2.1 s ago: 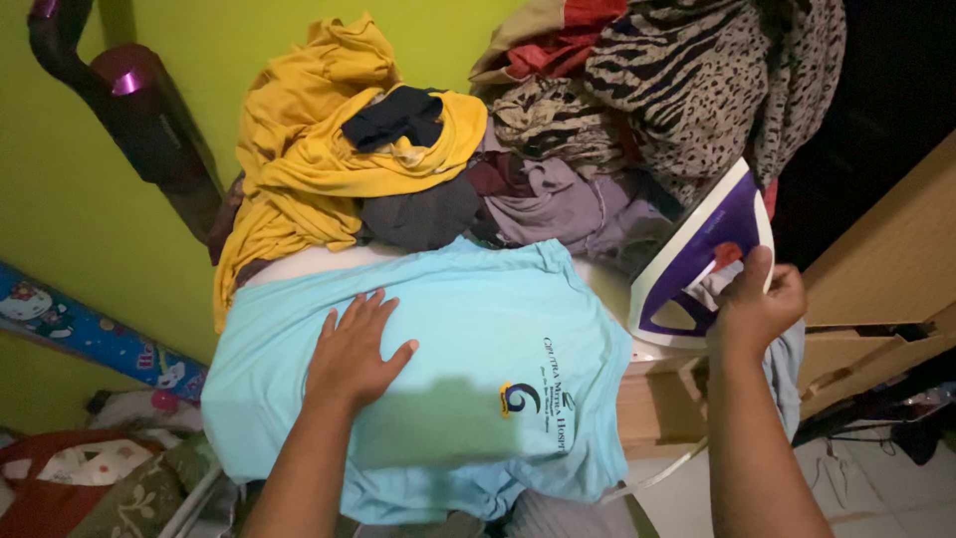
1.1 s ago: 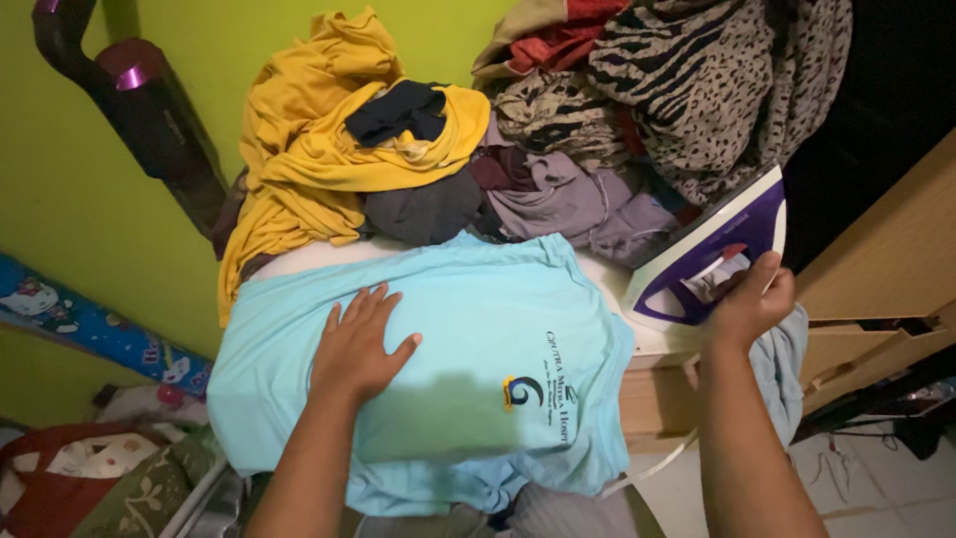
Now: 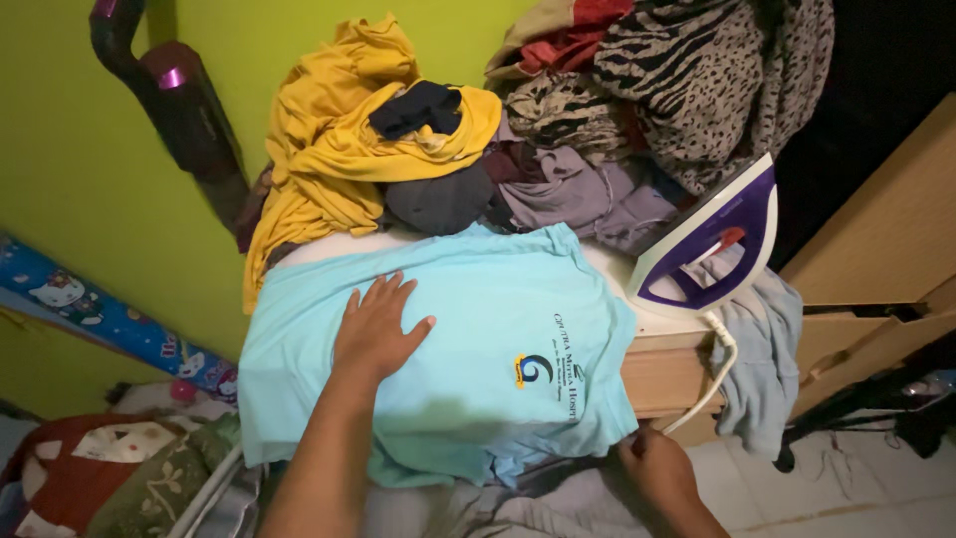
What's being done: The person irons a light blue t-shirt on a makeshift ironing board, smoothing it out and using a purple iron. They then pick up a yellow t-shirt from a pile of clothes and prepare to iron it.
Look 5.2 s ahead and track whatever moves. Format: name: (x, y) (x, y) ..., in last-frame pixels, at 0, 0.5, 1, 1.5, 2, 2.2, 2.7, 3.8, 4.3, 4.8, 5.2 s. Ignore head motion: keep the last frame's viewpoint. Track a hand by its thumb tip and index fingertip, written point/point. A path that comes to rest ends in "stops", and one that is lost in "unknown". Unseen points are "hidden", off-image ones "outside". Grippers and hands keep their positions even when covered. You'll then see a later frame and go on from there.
light blue t-shirt: (442, 353) (442, 353) (442, 353) (443, 357) (432, 366) (424, 385) (478, 349) (579, 329) (707, 449) (535, 401) (424, 347)
left hand: (431, 322)/(410, 281) (430, 322)/(409, 280) (431, 321)/(410, 281) (427, 318)/(409, 282) (435, 312)/(412, 262) (508, 382)/(531, 310) (399, 273)/(383, 257) (395, 402)/(395, 291) (604, 515)/(579, 488) (204, 452)/(203, 402) (412, 283)/(383, 239)
right hand: (621, 438)/(631, 431) (704, 435)/(709, 435) (615, 381)/(631, 372) (572, 383)/(606, 356) (549, 383)/(560, 362) (558, 409)/(556, 384) (647, 311)/(643, 276) unknown

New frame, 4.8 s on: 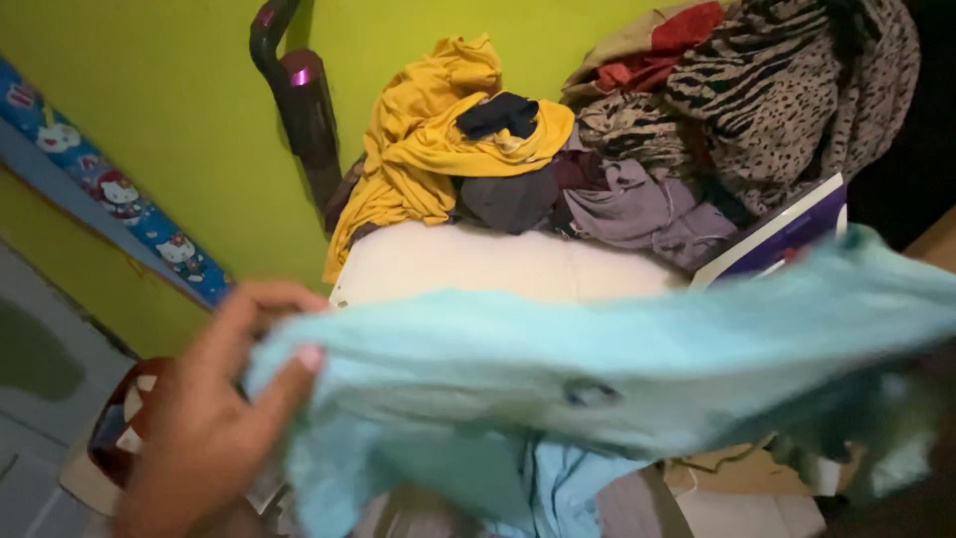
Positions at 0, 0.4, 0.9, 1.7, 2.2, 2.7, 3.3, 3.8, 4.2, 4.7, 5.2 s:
light blue t-shirt: (583, 381) (481, 335) (479, 349) (467, 347) (468, 349) (466, 352) (469, 346) (457, 354) (460, 353) (457, 336) (454, 338)
left hand: (330, 340)/(331, 308) (482, 270)/(463, 228) (482, 337)/(478, 300) (501, 308)/(488, 274) (496, 320)/(484, 280) (495, 309)/(477, 268) (487, 294)/(472, 259) (477, 262)/(473, 246) (472, 262)/(469, 252) (526, 303)/(516, 280) (522, 329)/(523, 322)
right hand: (905, 232)/(924, 207) (560, 311)/(578, 255) (607, 347)/(628, 322) (603, 296)/(619, 292) (656, 347)/(665, 362) (632, 336)/(638, 342) (687, 286)/(690, 292) (639, 333)/(643, 328) (635, 305)/(638, 302) (632, 271)/(637, 255) (630, 311)/(628, 306)

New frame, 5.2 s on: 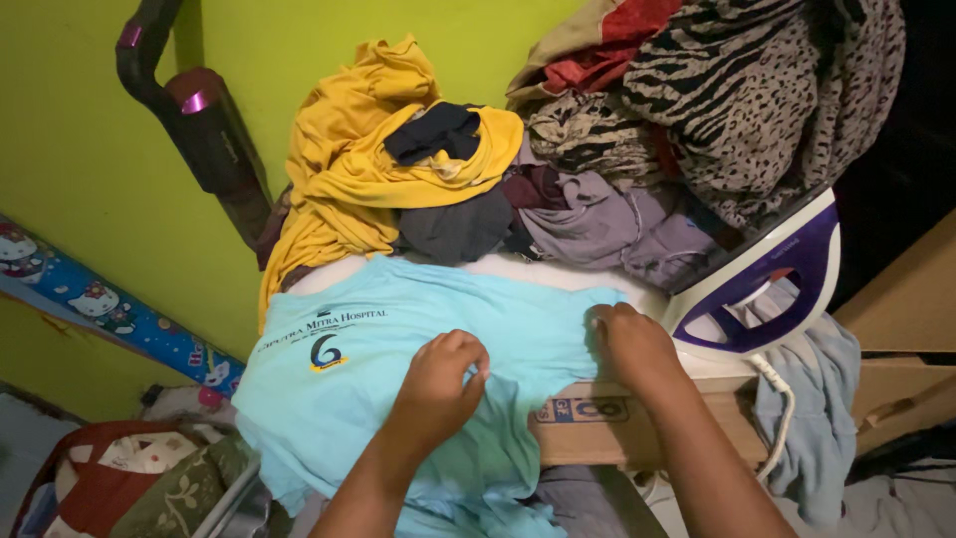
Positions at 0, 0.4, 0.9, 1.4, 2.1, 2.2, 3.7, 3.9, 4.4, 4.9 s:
purple and white iron: (762, 284) (762, 284) (762, 284) (762, 284) (762, 284) (762, 284) (553, 309) (555, 318) stops
left hand: (481, 377)/(481, 370) (484, 365)/(483, 340) (469, 340)/(437, 292) (506, 346)/(478, 292) (506, 349)/(467, 287) (506, 348)/(467, 285) (448, 320)/(448, 285) stops
right hand: (601, 329)/(599, 322) (596, 341)/(602, 341) (571, 328)/(576, 308) (538, 291)/(565, 269) (532, 327)/(577, 285) (543, 331)/(583, 290) (504, 299)/(551, 276) (508, 314)/(555, 288) stops

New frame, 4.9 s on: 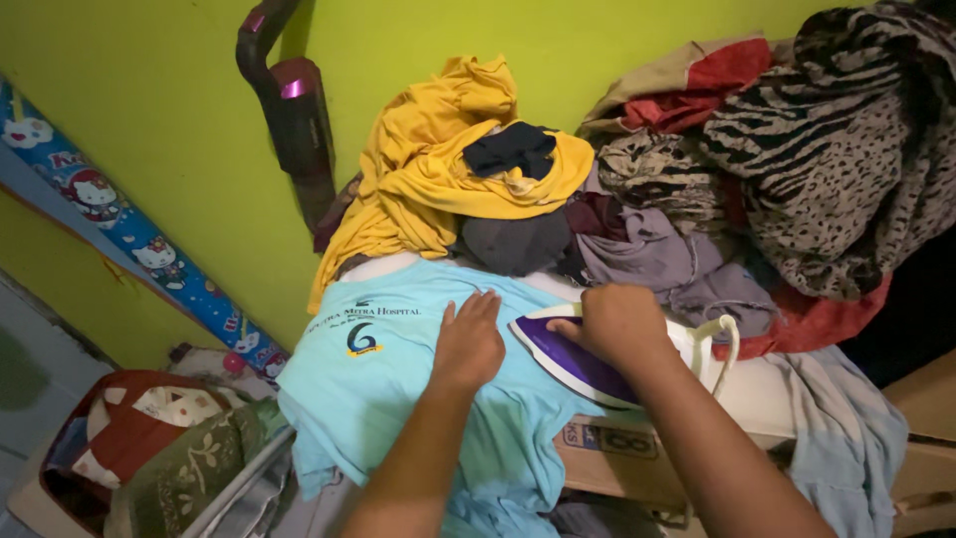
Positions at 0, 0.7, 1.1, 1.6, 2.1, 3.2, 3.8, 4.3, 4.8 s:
purple and white iron: (600, 354) (600, 358) (596, 351) (592, 339) (587, 328) (580, 316) (604, 352) (613, 362) (593, 338)
left hand: (491, 330)/(494, 298) (490, 331)/(493, 299) (508, 339)/(491, 297) (513, 348)/(495, 294) (514, 348)/(492, 294) (509, 344)/(491, 294) (495, 335)/(490, 294) stops
right hand: (550, 335)/(598, 321) (548, 338)/(597, 324) (547, 330)/(594, 317) (542, 318)/(589, 305) (539, 305)/(583, 295) (527, 288)/(569, 282) (552, 332)/(601, 320) (559, 339)/(610, 331) (541, 313)/(588, 303)

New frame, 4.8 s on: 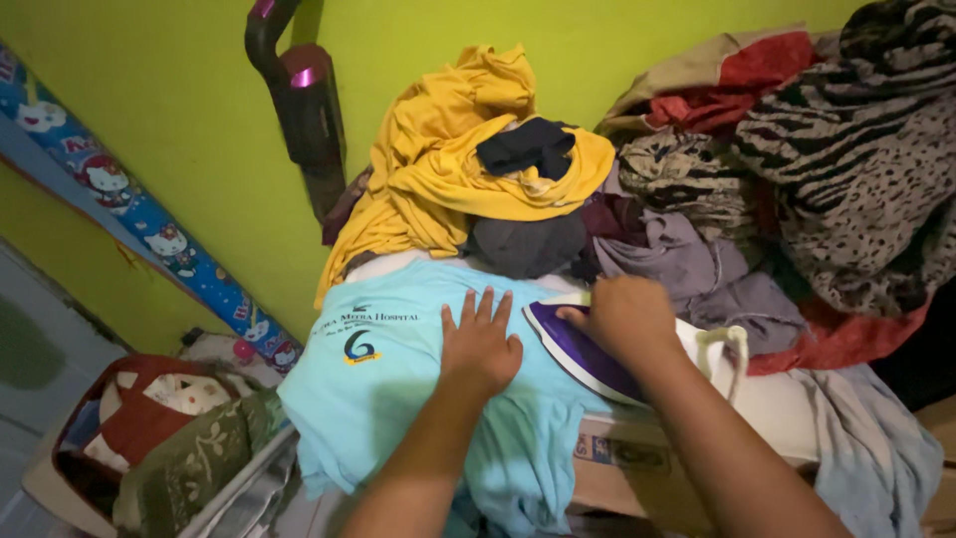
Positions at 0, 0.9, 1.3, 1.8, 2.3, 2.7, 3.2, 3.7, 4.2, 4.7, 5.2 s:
purple and white iron: (614, 348) (626, 326) (629, 340) (622, 337) (626, 351) (603, 339) (612, 352) (617, 368) (581, 318) (646, 349) (704, 385)
right hand: (560, 320)/(610, 312) (574, 296)/(620, 289) (577, 323)/(629, 309) (573, 327)/(623, 308) (575, 344)/(627, 325) (552, 323)/(603, 312) (565, 333)/(617, 321) (565, 346)/(618, 334) (529, 290)/(572, 283) (588, 310)/(636, 305) (642, 333)/(692, 332)

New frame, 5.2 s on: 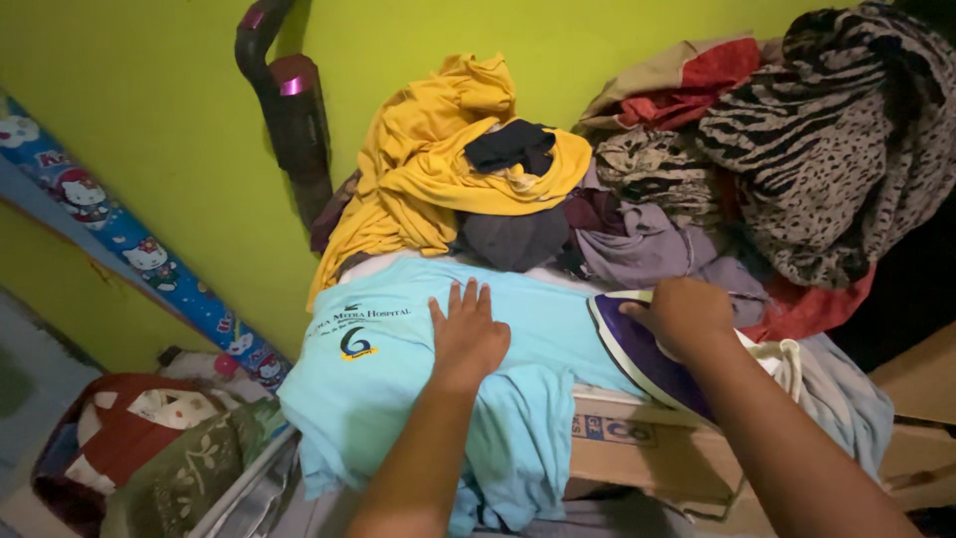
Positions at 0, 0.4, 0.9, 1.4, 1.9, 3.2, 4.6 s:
purple and white iron: (678, 356) (619, 345) (569, 313) (572, 313) (584, 337) (576, 322) (581, 316)
right hand: (620, 312)/(664, 309) (566, 314)/(616, 308) (520, 293)/(563, 284) (520, 293)/(561, 283) (529, 312)/(571, 301) (524, 295)/(561, 285) (532, 291)/(570, 283)

